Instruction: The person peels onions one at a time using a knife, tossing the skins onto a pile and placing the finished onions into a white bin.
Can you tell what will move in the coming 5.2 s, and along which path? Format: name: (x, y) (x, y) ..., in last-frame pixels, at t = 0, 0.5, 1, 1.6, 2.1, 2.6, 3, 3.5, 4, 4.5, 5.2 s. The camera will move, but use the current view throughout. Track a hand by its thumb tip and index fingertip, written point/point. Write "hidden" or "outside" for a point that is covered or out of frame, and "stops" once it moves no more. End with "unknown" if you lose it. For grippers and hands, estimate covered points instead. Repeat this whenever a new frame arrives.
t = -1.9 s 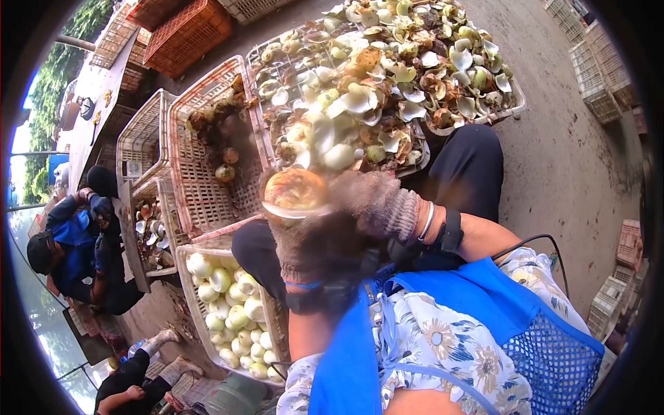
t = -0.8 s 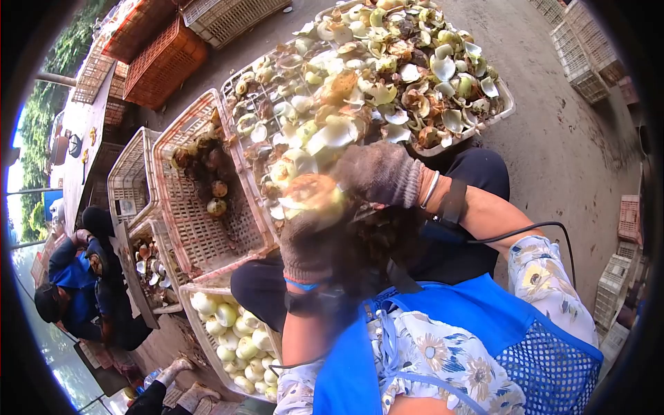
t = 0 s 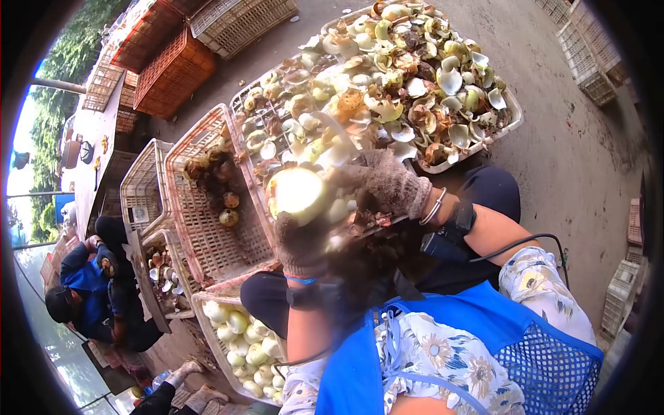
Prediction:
curved peeling knife: (344, 143) (346, 176) (315, 194) (347, 258) (341, 252) (335, 245) (330, 270) (339, 254) (342, 184) (313, 189) (310, 263)
onion with orange-brown skin: (299, 194) (303, 246) (319, 265) (308, 254) (312, 263) (291, 258) (294, 260) (299, 252) (303, 262) (300, 264) (321, 273)
left hand: (290, 217)/(305, 174) (320, 273)/(292, 215) (343, 286)/(311, 236) (335, 266)/(310, 234) (323, 277)/(310, 245) (276, 273)/(304, 251) (306, 273)/(302, 236) (284, 261)/(298, 234) (305, 277)/(304, 240) (268, 282)/(297, 245) (340, 285)/(334, 260)
right hand: (343, 186)/(344, 180) (329, 224)/(326, 216) (333, 235)/(333, 228) (349, 276)/(350, 261) (348, 280)/(346, 261) (352, 266)/(358, 245) (362, 272)/(358, 256) (362, 266)/(358, 253) (352, 198)/(360, 186) (321, 244)/(322, 224) (333, 287)/(316, 260)

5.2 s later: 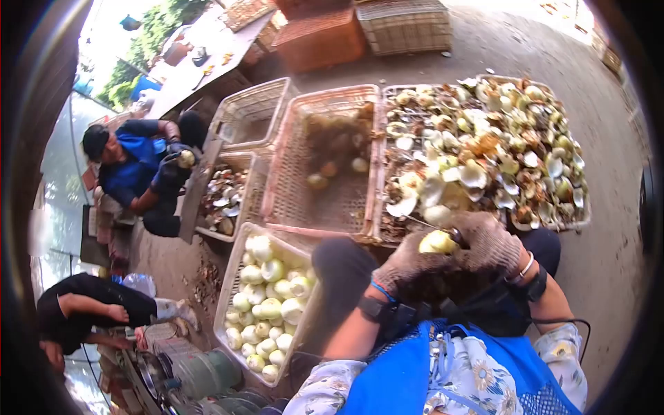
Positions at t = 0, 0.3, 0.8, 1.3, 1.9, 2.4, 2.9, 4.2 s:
curved peeling knife: (441, 229) (448, 218) (464, 219) (447, 238) (451, 194) (447, 202) (462, 191) (457, 189)
onion with orange-brown skin: (438, 245) (443, 248) (444, 237) (439, 260) (432, 237) (433, 249) (435, 244) (449, 224)
left hand: (450, 260)/(451, 241) (458, 269)/(457, 245) (461, 259)/(453, 215) (452, 284)/(454, 246) (450, 252)/(440, 218) (444, 258)/(435, 219) (449, 257)/(436, 216) (458, 236)/(448, 190)
right hand: (449, 256)/(446, 230) (455, 241)/(453, 232) (456, 241)/(451, 210) (455, 259)/(449, 245) (448, 230)/(449, 228) (443, 236)/(446, 232) (449, 229)/(448, 222) (453, 217)/(453, 210)

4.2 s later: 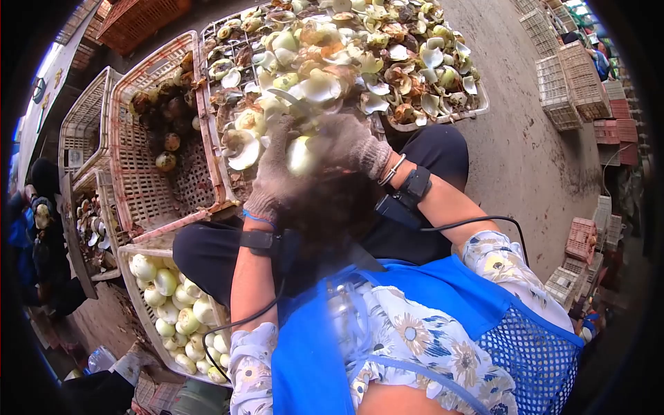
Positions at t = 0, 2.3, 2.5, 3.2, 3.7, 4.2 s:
curved peeling knife: (303, 109) (340, 13) (281, 61) (331, 121) (365, 41) (279, 26)
onion with orange-brown skin: (304, 157) (256, 122) (270, 128) (291, 148) (232, 135) (229, 97)
left hand: (321, 167)/(289, 115) (233, 154)/(249, 100) (293, 138)/(270, 103) (324, 173)/(277, 119) (281, 160)/(273, 122) (238, 98)/(216, 84)
right hand: (307, 146)/(307, 136) (326, 57)/(337, 35) (292, 139)/(293, 87) (326, 144)/(310, 122) (345, 97)/(333, 75) (294, 39)/(292, 25)

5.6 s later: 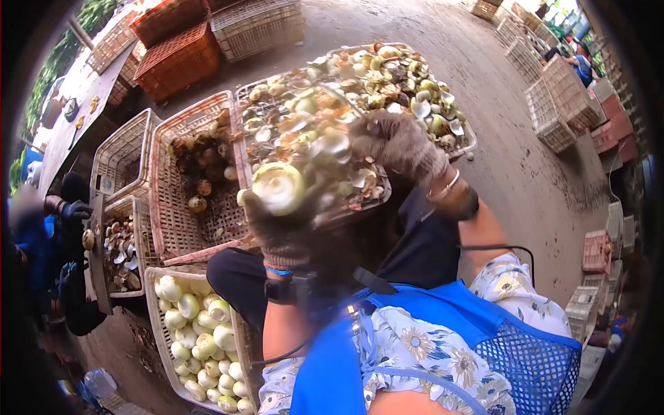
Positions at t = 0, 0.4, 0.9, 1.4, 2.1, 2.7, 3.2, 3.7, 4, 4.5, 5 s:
curved peeling knife: (355, 109) (450, 158) (468, 163) (419, 161) (296, 165) (334, 174) (358, 182) (365, 147) (347, 158) (355, 180) (359, 133)
onion with orange-brown skin: (278, 189) (288, 182) (323, 176) (343, 209) (304, 202) (319, 209) (311, 202) (336, 173) (336, 199) (300, 206) (198, 296)
left hand: (240, 194)/(276, 164) (260, 193)/(281, 164) (300, 185)/(315, 161) (362, 221)/(339, 178) (279, 218)/(295, 184) (326, 221)/(309, 205) (330, 202)/(309, 188) (316, 183)/(327, 166) (322, 189)/(326, 176) (293, 199)/(301, 183) (196, 293)/(186, 289)
right hand: (366, 146)/(370, 135) (458, 172)/(458, 170) (459, 171)/(461, 161) (353, 202)/(334, 179) (330, 215)/(303, 164) (326, 235)/(327, 185) (349, 233)/(345, 204) (343, 205)/(341, 155) (345, 214)/(328, 176) (347, 226)/(344, 196) (353, 173)/(355, 157)

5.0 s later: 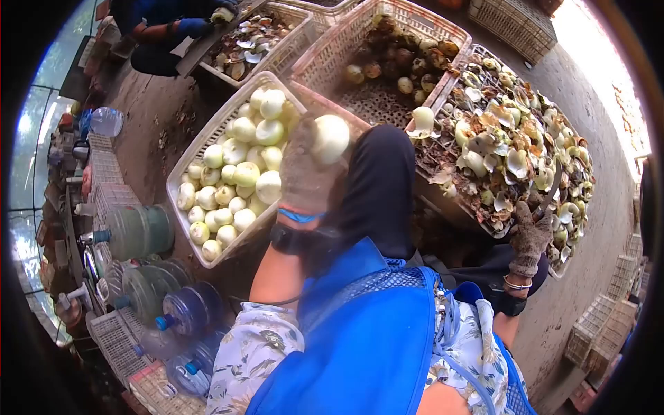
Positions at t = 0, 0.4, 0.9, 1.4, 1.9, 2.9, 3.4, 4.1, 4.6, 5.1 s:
curved peeling knife: (553, 189) (529, 175) (550, 167) (542, 161) (562, 168) (530, 142) (510, 136) (549, 177) (502, 214) (492, 213)
onion with orange-brown skin: (328, 139) (277, 152) hidden hidden hidden hidden hidden hidden hidden hidden
large yellowish onion with brown skin: hidden hidden hidden hidden hidden (427, 53) (483, 142) (493, 159) (478, 168) (494, 163)
left hand: (333, 135)/(321, 121) (275, 160)/(266, 146) (279, 97)/(285, 90) (421, 55)/(421, 51) (441, 44)/(431, 40) (424, 56)/(425, 49) (487, 176)/(494, 155) (468, 131)/(498, 145) (468, 171)/(474, 160) (503, 192)/(486, 135)
right hand: (523, 204)/(532, 196) (502, 195)/(512, 184) (537, 177)/(545, 168) (531, 168)/(541, 161) (541, 164)/(548, 164) (516, 151)/(526, 137) (513, 170)/(528, 144) (544, 190)/(542, 184) (501, 240)/(512, 222) (492, 239)/(497, 227)

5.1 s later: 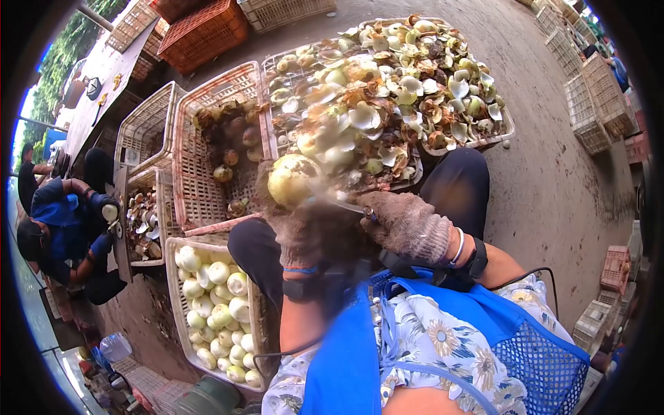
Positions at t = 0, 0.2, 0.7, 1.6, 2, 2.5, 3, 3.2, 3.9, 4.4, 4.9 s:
curved peeling knife: (348, 205) (346, 196) (363, 184) (367, 111) (371, 136) (339, 193) (330, 202) (332, 199) (344, 170) (343, 178) (354, 205)
large yellowish onion with brown skin: (296, 182) (301, 188) (317, 197) (317, 206) (342, 186) (320, 193) (321, 188) (332, 189) (309, 176) (319, 189) (309, 181)
left hand: (319, 197)/(277, 165) (316, 199)/(280, 168) (294, 199)/(321, 182) (304, 219)/(311, 191) (355, 213)/(320, 158) (321, 211)/(309, 183) (341, 214)/(324, 182) (351, 218)/(335, 181) (284, 193)/(310, 166) (293, 207)/(318, 177) (296, 198)/(300, 172)
right hand: (368, 224)/(366, 208) (376, 200)/(373, 190) (373, 221)/(368, 213) (356, 121)/(355, 120) (361, 194)/(347, 174) (373, 193)/(363, 178) (371, 188)/(350, 167) (375, 178)/(358, 164) (355, 204)/(355, 199) (352, 220)/(349, 207) (355, 224)/(353, 206)

